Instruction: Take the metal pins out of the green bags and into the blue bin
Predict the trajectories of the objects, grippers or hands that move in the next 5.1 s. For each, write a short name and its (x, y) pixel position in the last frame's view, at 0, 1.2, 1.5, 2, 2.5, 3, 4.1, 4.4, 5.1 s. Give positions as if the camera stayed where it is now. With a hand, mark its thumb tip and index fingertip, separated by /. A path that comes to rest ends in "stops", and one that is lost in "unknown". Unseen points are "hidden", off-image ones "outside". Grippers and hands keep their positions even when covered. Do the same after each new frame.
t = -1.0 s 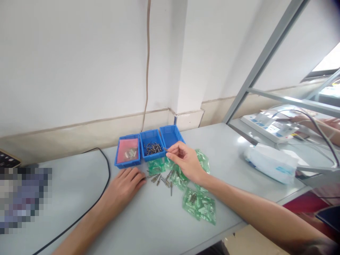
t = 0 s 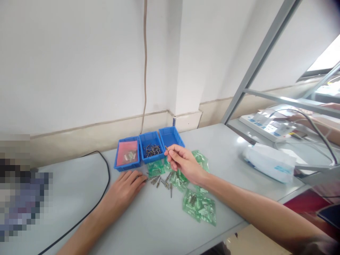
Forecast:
metal pin: (167, 149) (165, 153) (166, 150) (162, 156) (165, 153) (169, 148) (169, 148) (168, 152) (167, 151)
right hand: (169, 150)/(167, 155) (168, 153)/(167, 158) (168, 152)/(168, 159) (164, 159)/(166, 158) (166, 155)/(166, 156) (169, 149)/(171, 155) stops

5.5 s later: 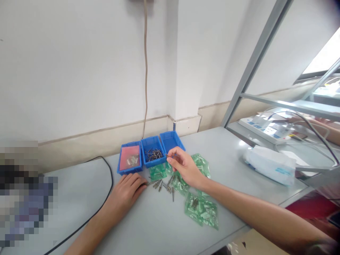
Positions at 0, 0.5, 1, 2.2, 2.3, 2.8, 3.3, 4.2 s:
right hand: (168, 158)/(170, 159) (168, 157)/(170, 158) (168, 157)/(170, 159) (168, 158)/(168, 160) (167, 158)/(168, 160) (166, 161)/(168, 162) (168, 157)/(168, 158) (173, 150)/(172, 157)

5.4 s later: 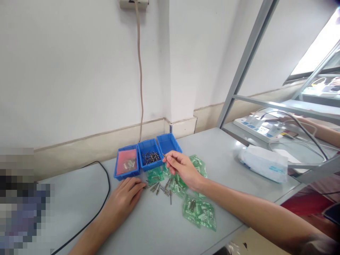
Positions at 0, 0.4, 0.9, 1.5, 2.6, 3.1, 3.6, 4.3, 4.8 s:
metal pin: (165, 156) (164, 157) (164, 159) (163, 161) (162, 164) (161, 168) (160, 169) (165, 157) (161, 162)
right hand: (166, 155)/(164, 162) (166, 156)/(166, 163) (164, 160)/(166, 162) (163, 163)/(165, 164) (167, 165)/(165, 167) (165, 169)/(164, 172) (162, 169)/(168, 172) (165, 156)/(167, 165) (163, 164)/(165, 163)

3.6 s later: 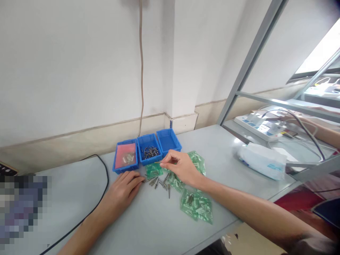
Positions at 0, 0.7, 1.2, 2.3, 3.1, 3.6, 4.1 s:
metal pin: (159, 164) (164, 152) (160, 157) (160, 154) (161, 152) hidden hidden
right hand: (161, 164)/(167, 167) (165, 151)/(167, 160) (163, 159)/(165, 159) (163, 156)/(162, 153) (168, 154)/(161, 154) (164, 161)/(157, 151) (157, 180)/(156, 179)

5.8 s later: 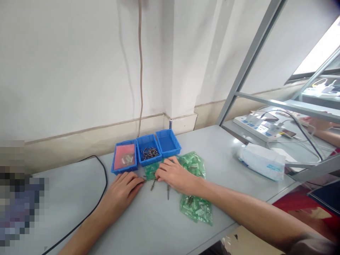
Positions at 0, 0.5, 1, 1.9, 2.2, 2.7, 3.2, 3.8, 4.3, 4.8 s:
small bunch of metal pins: (155, 182) (159, 167) (160, 162) (161, 158) (160, 161) (160, 159) (160, 155) (161, 154) stops
right hand: (159, 176)/(161, 179) (162, 165)/(160, 170) (163, 159)/(163, 165) (164, 158)/(162, 160) (162, 161)/(161, 164) (162, 157)/(160, 163) (163, 156)/(161, 161) (163, 155)/(161, 159) stops

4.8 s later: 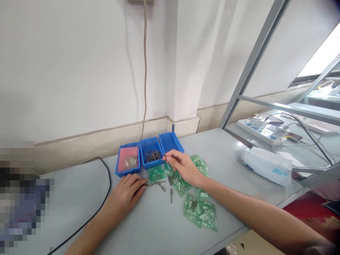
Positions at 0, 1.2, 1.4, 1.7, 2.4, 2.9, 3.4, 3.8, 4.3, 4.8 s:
right hand: (167, 156)/(164, 160) (165, 162)/(167, 162) (165, 161)/(167, 162) (166, 159)/(167, 161) (166, 159)/(166, 160) (168, 157)/(168, 160) (169, 156)/(167, 160) (166, 158)/(168, 160) (166, 158)/(165, 164) (163, 163)/(167, 163)

